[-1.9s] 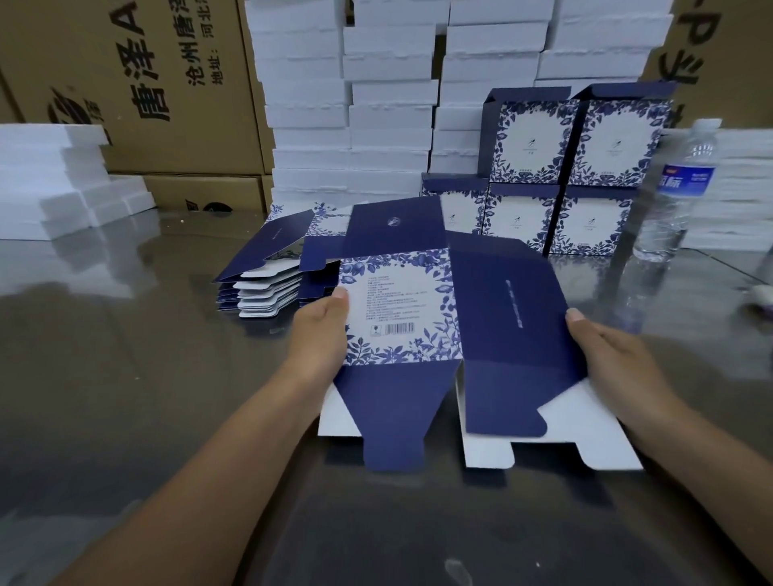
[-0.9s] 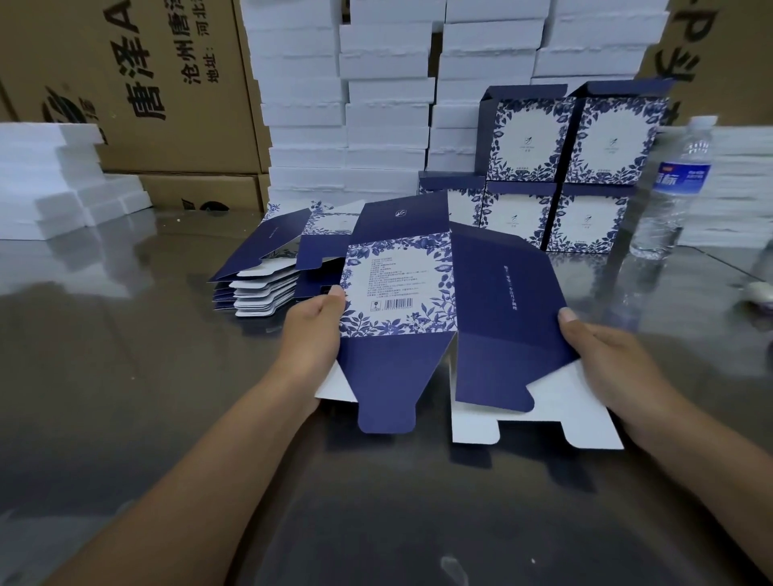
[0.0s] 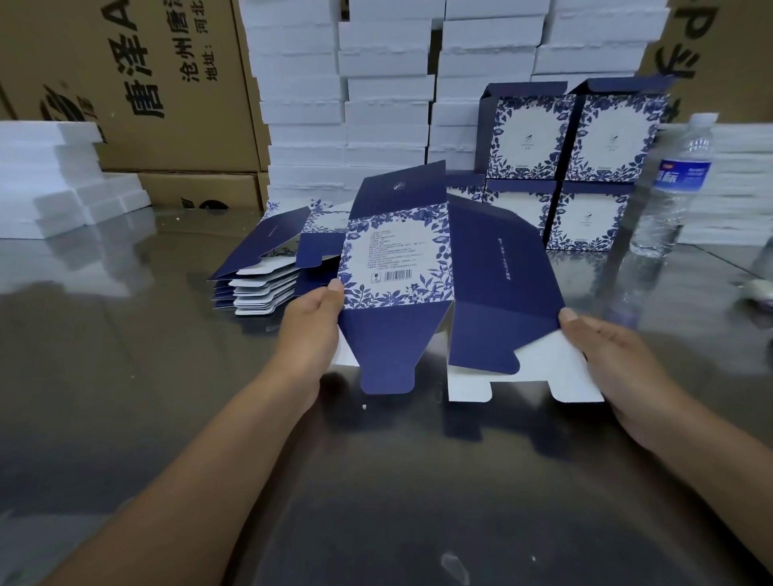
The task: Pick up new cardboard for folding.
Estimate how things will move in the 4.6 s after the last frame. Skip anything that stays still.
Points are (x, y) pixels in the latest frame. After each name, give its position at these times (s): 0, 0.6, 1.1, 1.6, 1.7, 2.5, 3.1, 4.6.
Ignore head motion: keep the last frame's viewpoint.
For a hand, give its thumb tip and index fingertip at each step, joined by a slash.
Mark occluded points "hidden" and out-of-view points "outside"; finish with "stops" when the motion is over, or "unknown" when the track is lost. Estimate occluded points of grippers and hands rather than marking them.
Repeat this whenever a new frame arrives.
navy and white floral cardboard box: (451, 278) (462, 304) (491, 295) (459, 293) (462, 295) (472, 281) (485, 246) (484, 263)
left hand: (338, 280)/(362, 303) (387, 281)/(410, 283) (424, 362)/(425, 279) (415, 305)/(407, 288) (401, 293)/(404, 303) (425, 328)/(413, 303) (427, 304)/(422, 345) (494, 338)/(485, 382)
right hand: (556, 309)/(542, 342) (496, 366)/(506, 289) (565, 293)/(566, 257) (567, 299)/(508, 338) (573, 295)/(517, 332) (521, 320)/(522, 365) (521, 307)/(528, 353) (494, 320)/(530, 387)

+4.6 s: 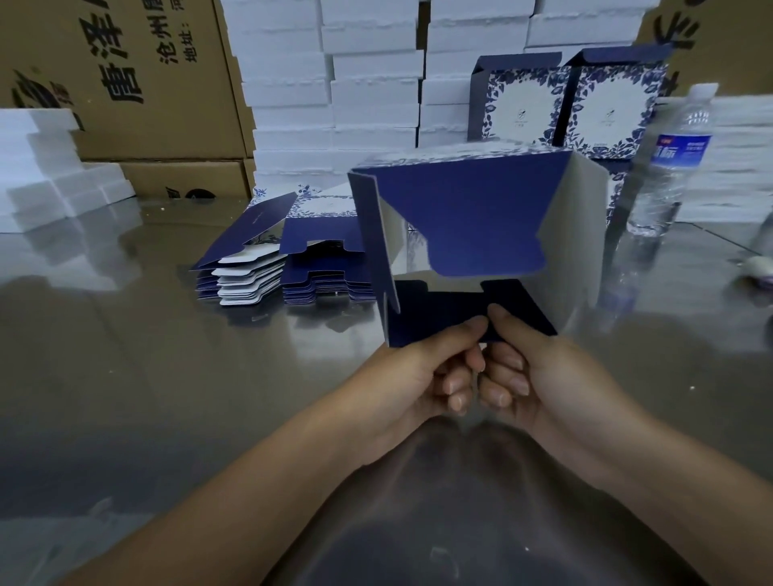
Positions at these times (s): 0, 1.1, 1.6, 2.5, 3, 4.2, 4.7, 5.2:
navy and white floral cardboard box: (473, 242) (437, 288) (446, 302) (459, 302) (459, 300) (427, 288) (454, 306) (505, 307)
left hand: (484, 321)/(475, 368) (427, 280)/(379, 184) (415, 247)/(403, 241) (446, 262)/(428, 261) (450, 263)/(434, 259) (372, 225)/(378, 260) (418, 236)/(417, 262) (451, 287)/(429, 240)
right hand: (485, 303)/(523, 371) (470, 349)/(519, 221) (503, 310)/(537, 271) (518, 294)/(549, 338) (501, 313)/(544, 363) (472, 352)/(515, 391) (495, 306)/(526, 238) (576, 236)/(573, 267)

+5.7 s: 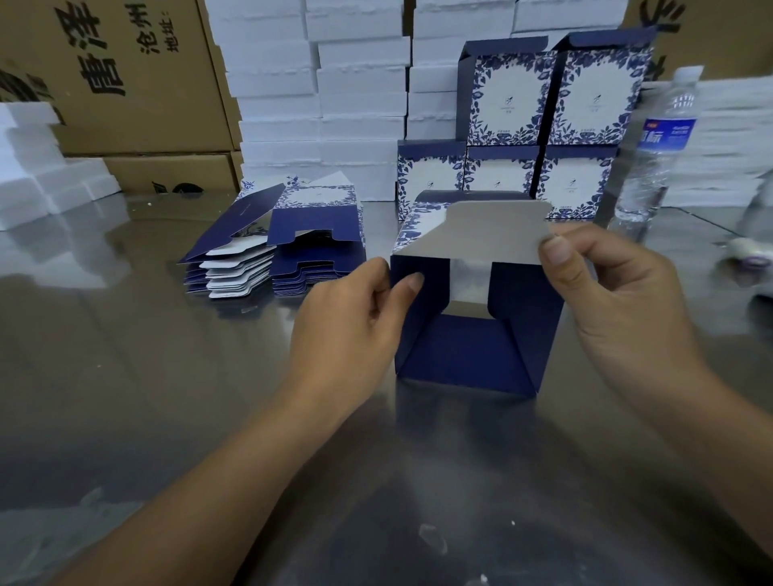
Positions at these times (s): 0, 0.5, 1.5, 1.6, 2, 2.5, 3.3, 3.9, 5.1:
navy and white floral cardboard box: (475, 294) (472, 294) (471, 292) (471, 293) (484, 291) (498, 291) (461, 308) (465, 303) (462, 294)
left hand: (415, 272)/(380, 310) (421, 281)/(379, 317) (422, 345)/(387, 363) (419, 355)/(391, 358) (428, 356)/(395, 364) (462, 339)/(410, 356) (461, 280)/(457, 266) (439, 264)/(433, 266) (399, 247)/(398, 249)
right hand: (542, 246)/(528, 273) (534, 252)/(529, 271) (537, 251)/(534, 272) (536, 251)/(532, 272) (572, 240)/(538, 269) (505, 279)/(533, 237) (483, 273)/(486, 261) (495, 264)/(492, 254) (555, 238)/(539, 250)

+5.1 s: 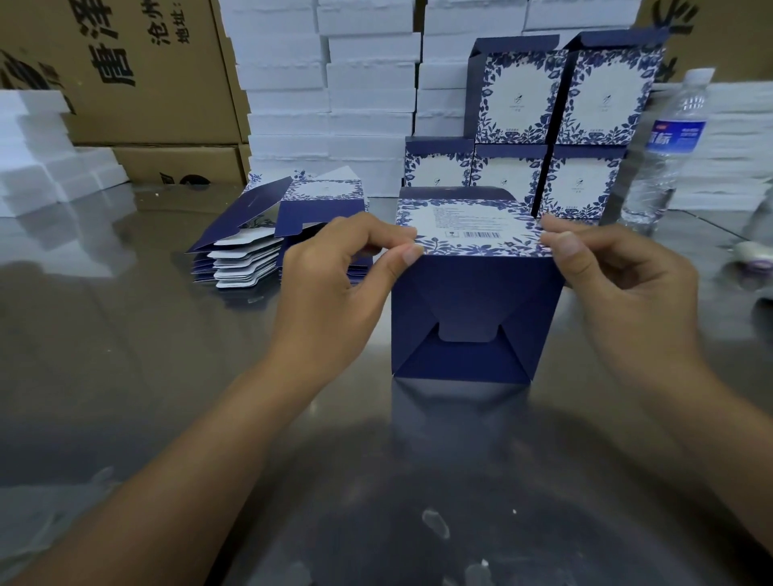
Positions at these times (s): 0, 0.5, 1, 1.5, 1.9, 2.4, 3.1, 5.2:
navy and white floral cardboard box: (469, 286) (474, 285) (474, 289) (469, 285) (444, 286) (456, 245) (521, 199) (473, 229)
left hand: (408, 239)/(407, 241) (425, 260)/(397, 201) (444, 296)/(423, 209) (404, 247)/(402, 201) (357, 221)/(389, 200) (331, 215)/(370, 197) (429, 233)/(359, 178) (481, 336)/(431, 176)
right hand: (563, 233)/(546, 245) (492, 287)/(540, 246) (492, 295)/(530, 234) (565, 233)/(546, 210) (524, 263)/(507, 251) (556, 243)/(565, 231) (552, 234)/(560, 238) (453, 243)/(440, 254)

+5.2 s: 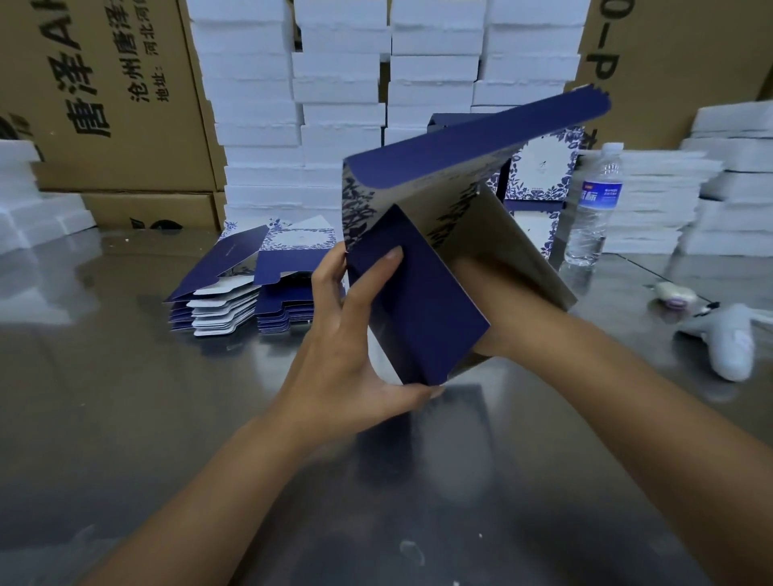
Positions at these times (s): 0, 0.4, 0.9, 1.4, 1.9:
navy and white floral cardboard box: (435, 284) (404, 302) (418, 339) (419, 345) (418, 346)
left hand: (445, 377)/(398, 246) (439, 372)/(397, 253) (398, 294)/(410, 303) (396, 292)/(404, 319) (366, 280)/(379, 307)
right hand: (419, 294)/(408, 303) (435, 200)/(412, 224) (429, 290)/(434, 310) (434, 302)/(439, 324) (444, 297)/(451, 333)

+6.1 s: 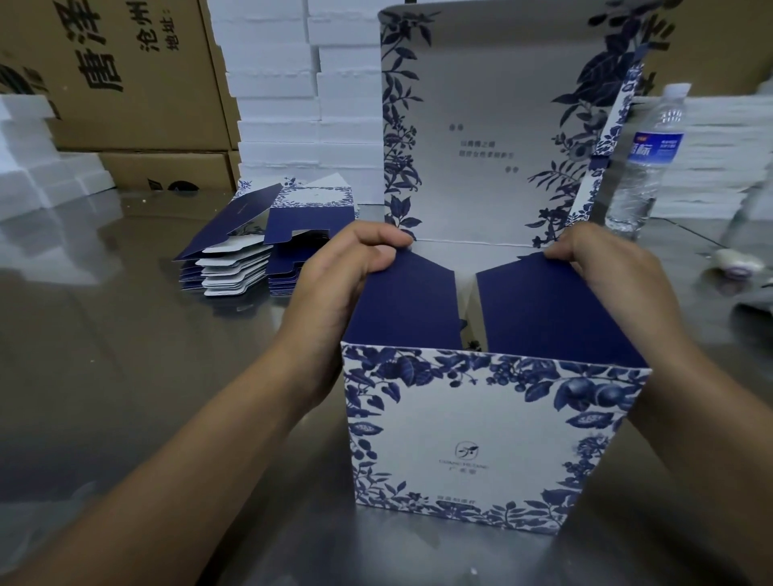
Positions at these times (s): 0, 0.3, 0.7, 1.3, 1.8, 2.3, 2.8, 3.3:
left hand: (374, 249)/(404, 243) (380, 249)/(406, 244) (357, 168)/(387, 218) (383, 244)/(400, 233) (444, 242)/(444, 257) (414, 232)/(417, 250) (391, 223)/(373, 250) (374, 216)/(353, 254)
right hand: (544, 240)/(534, 261) (542, 237)/(549, 243) (548, 211)/(514, 254) (442, 227)/(443, 252) (445, 238)/(443, 249) (455, 239)/(456, 264) (476, 231)/(482, 247) (505, 224)/(498, 246)

